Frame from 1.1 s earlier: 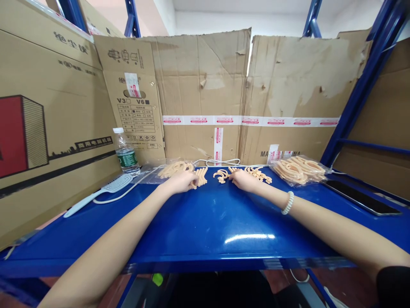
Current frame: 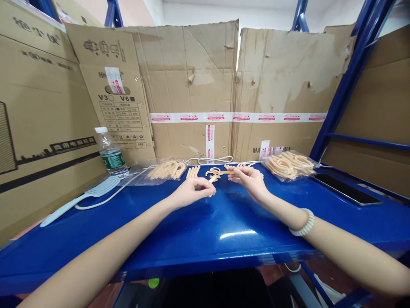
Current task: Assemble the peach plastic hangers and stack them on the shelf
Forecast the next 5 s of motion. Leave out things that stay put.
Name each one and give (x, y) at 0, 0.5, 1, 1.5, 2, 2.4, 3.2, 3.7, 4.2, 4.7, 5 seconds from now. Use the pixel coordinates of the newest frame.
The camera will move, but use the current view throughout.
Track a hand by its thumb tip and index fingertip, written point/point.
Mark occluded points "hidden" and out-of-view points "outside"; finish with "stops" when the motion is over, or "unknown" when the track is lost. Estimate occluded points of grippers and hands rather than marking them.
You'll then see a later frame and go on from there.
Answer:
peach plastic hanger arm: (209, 181) (206, 174) (192, 171) (192, 170) (192, 174) (194, 180) (197, 182) (198, 187) (199, 187) (196, 180) (196, 180)
peach plastic hanger hook: (216, 172) (216, 172) (216, 172) (217, 171) (216, 169) (215, 158) (222, 172) stops
left hand: (215, 191)/(216, 194) (209, 183)/(209, 180) (199, 179)/(193, 168) (200, 178)/(198, 172) (206, 183)/(202, 180) (212, 188)/(204, 185) (216, 189)/(209, 188) (217, 191)/(212, 192) (219, 192)/(212, 196) (217, 188)/(209, 186) (217, 190)/(210, 183)
right hand: (233, 168)/(229, 169) (231, 171)/(228, 169) (225, 175)/(223, 176) (221, 178)/(225, 180) (221, 168)/(223, 170) (213, 167)/(217, 167) (220, 184)/(223, 185) (218, 186)/(222, 186) (218, 188)/(224, 187) (217, 187)/(221, 187) (215, 188)/(220, 189)

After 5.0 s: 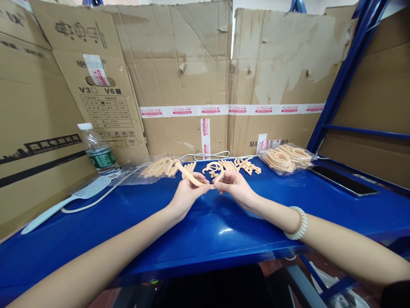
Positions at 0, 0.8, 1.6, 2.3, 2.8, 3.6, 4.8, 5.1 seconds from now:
peach plastic hanger arm: (191, 177) (186, 177) (189, 180) (192, 182) (191, 182) (190, 180) (200, 195) (203, 197)
peach plastic hanger hook: (218, 170) (207, 168) (205, 172) (202, 182) (202, 182) (204, 174) (216, 177) (219, 181)
peach plastic hanger arm: hidden (223, 165) (223, 159) (218, 166) (217, 172) (217, 168) (233, 188) (235, 192)
left hand: (213, 187)/(205, 180) (207, 183)/(206, 179) (214, 189)/(208, 184) (215, 195)/(210, 189) (215, 197)/(210, 191) (212, 191)/(206, 186) (187, 198)/(185, 197) (188, 201)/(186, 199)
right hand: (211, 185)/(217, 186) (225, 173)/(222, 173) (220, 178)/(223, 164) (215, 186)/(212, 179) (215, 191)/(213, 185) (211, 191)/(217, 187) (248, 186)/(247, 183) (251, 191)/(250, 188)

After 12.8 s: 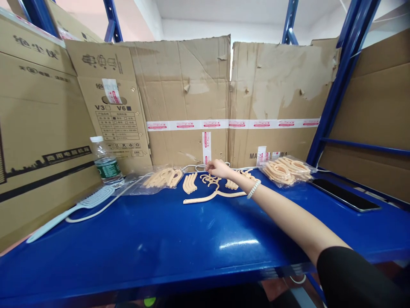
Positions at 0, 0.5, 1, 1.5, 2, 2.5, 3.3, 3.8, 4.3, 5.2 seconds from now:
peach plastic hanger arm: (192, 184) (192, 184) (192, 184) (190, 184) (186, 174) (206, 177) (194, 197) (195, 199) (197, 198) (195, 193)
peach plastic hanger hook: (210, 175) (210, 174) (206, 176) (211, 172) (223, 171) (222, 187) (222, 182) (220, 184) (223, 184) (216, 188)
right hand: (211, 171)/(206, 171) (212, 173)/(206, 173) (207, 181)/(206, 179) (210, 172)/(209, 172) (222, 169)/(221, 171) (220, 187)/(222, 187) (217, 196)/(217, 196) (216, 199)/(216, 199) (216, 199)/(220, 198) (213, 202)/(214, 199)

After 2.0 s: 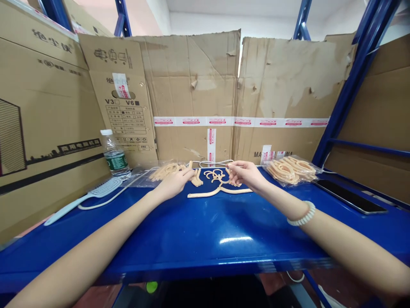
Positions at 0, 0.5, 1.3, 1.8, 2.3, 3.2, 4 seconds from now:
peach plastic hanger arm: (191, 169) (210, 172) (199, 191) (199, 193) (201, 192) (199, 188) (197, 187)
peach plastic hanger hook: (227, 168) (226, 183) (226, 178) (224, 180) (227, 180) (220, 184) (220, 184)
left hand: (188, 179)/(196, 180) (206, 184)/(205, 177) (212, 194)/(205, 196) (213, 195)/(207, 199) (214, 197)/(209, 200) (220, 199)/(213, 193) (216, 196)/(216, 193)
right hand: (226, 165)/(226, 167) (224, 183)/(226, 183) (221, 191)/(221, 191) (220, 193)/(220, 194) (220, 193)/(223, 193) (217, 196)/(217, 194) (231, 183)/(227, 184)

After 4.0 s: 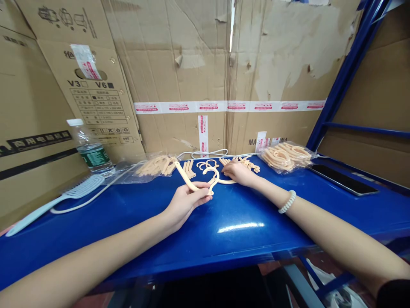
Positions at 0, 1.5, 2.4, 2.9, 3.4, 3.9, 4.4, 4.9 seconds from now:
peach plastic hanger arm: (188, 181) (185, 186) (185, 183) (184, 179) (181, 171) (200, 184) stops
peach plastic hanger hook: (213, 175) (198, 185) (197, 184) (201, 176) (190, 159) (216, 168) (217, 168) (216, 173)
peach plastic hanger arm: (225, 163) (217, 168) (217, 177) (214, 166) (226, 171) (231, 182) stops
left hand: (210, 189)/(210, 186) (215, 195)/(209, 190) (212, 196)/(205, 192) (211, 190)/(206, 187) (196, 175)/(194, 172) (188, 183)/(186, 182) (190, 191)/(187, 192) (192, 195)/(195, 183)
right hand: (226, 173)/(221, 175) (214, 187)/(211, 182) (212, 196)/(211, 190) (210, 189)/(211, 185) (229, 175)/(229, 168) (245, 183)/(245, 180) (244, 185)/(244, 183) (242, 186)/(237, 176)

